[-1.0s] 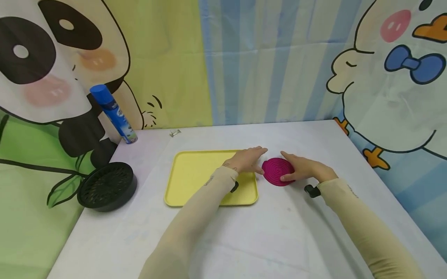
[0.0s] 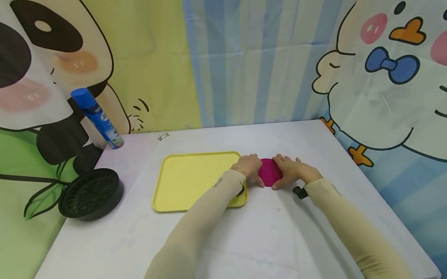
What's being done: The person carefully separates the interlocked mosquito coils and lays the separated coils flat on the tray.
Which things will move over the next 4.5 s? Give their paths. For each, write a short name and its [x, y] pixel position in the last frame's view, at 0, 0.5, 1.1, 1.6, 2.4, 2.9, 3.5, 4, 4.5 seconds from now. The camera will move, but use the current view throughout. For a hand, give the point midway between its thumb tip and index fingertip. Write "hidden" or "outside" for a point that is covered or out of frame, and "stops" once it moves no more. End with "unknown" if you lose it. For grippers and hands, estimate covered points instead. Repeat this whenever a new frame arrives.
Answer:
magenta spiral mosquito coil: [270, 172] [269, 172] [269, 172] [270, 170] [272, 170] [273, 170] [272, 166] [268, 160] [268, 158]
magenta spiral mosquito coil: [270, 172] [269, 172] [269, 172] [270, 170] [272, 170] [273, 170] [272, 166] [268, 160] [268, 158]
left hand: [259, 178] [261, 175] [261, 172] [263, 171] [264, 170] [264, 171] [263, 163] [256, 152] [254, 153]
right hand: [271, 172] [270, 174] [270, 173] [271, 172] [273, 171] [276, 165] [278, 158] [278, 152] [278, 151]

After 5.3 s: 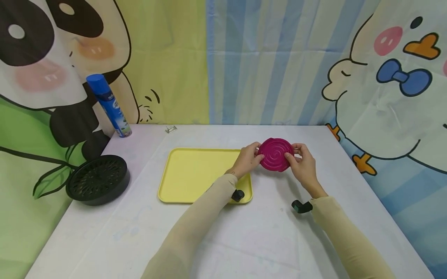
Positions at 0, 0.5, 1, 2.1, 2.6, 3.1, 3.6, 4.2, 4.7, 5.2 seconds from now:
magenta spiral mosquito coil: [275, 155] [275, 156] [274, 157] [274, 159] [275, 160] [275, 162] stops
magenta spiral mosquito coil: [275, 155] [275, 156] [274, 157] [275, 159] [275, 161] [276, 162] stops
left hand: [263, 153] [263, 155] [262, 155] [262, 159] [263, 159] [263, 160] stops
right hand: [287, 150] [287, 152] [286, 152] [286, 152] [287, 154] [288, 156] [288, 158] stops

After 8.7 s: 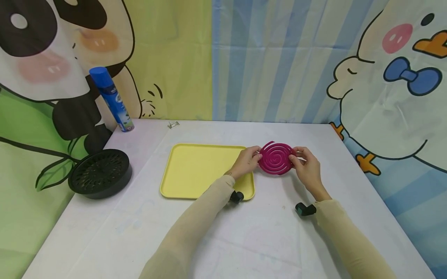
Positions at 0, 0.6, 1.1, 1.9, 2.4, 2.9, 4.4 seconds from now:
magenta spiral mosquito coil: [276, 158] [275, 158] [275, 160] [275, 160] [275, 159] [274, 157] [245, 152]
left hand: [262, 155] [262, 154] [262, 155] [263, 154] [262, 154] [260, 152] [232, 146]

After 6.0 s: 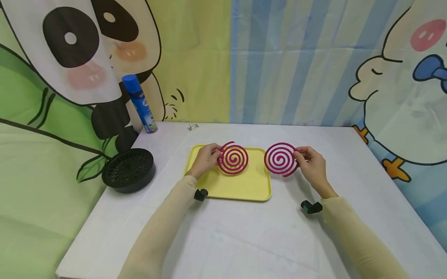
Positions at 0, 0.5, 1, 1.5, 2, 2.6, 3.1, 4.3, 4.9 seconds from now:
magenta spiral mosquito coil: [233, 159] [225, 161] [219, 162] [216, 165] [215, 166] [212, 165] [207, 165] stops
magenta spiral mosquito coil: [281, 159] [273, 158] [266, 161] [262, 160] [259, 160] [258, 160] [254, 162] [248, 163] [249, 164]
left hand: [220, 151] [212, 154] [206, 157] [201, 160] [216, 158] [228, 172] [222, 173] [234, 161] [235, 161]
right hand: [294, 152] [286, 151] [278, 153] [274, 152] [270, 152] [269, 153] [264, 154] [259, 155] [260, 157]

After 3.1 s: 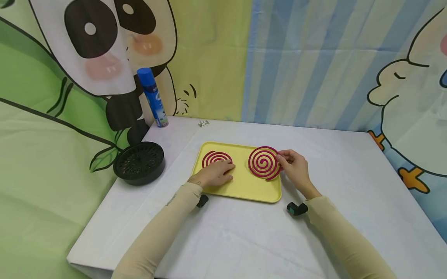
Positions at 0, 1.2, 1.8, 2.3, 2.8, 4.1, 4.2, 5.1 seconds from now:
magenta spiral mosquito coil: [265, 163] [259, 163] [260, 164] [259, 165] [257, 167] stops
left hand: [232, 172] [245, 160] [246, 161] [246, 162] stops
right hand: [276, 155] [271, 156] [272, 158] [271, 158] [269, 161] [268, 163] stops

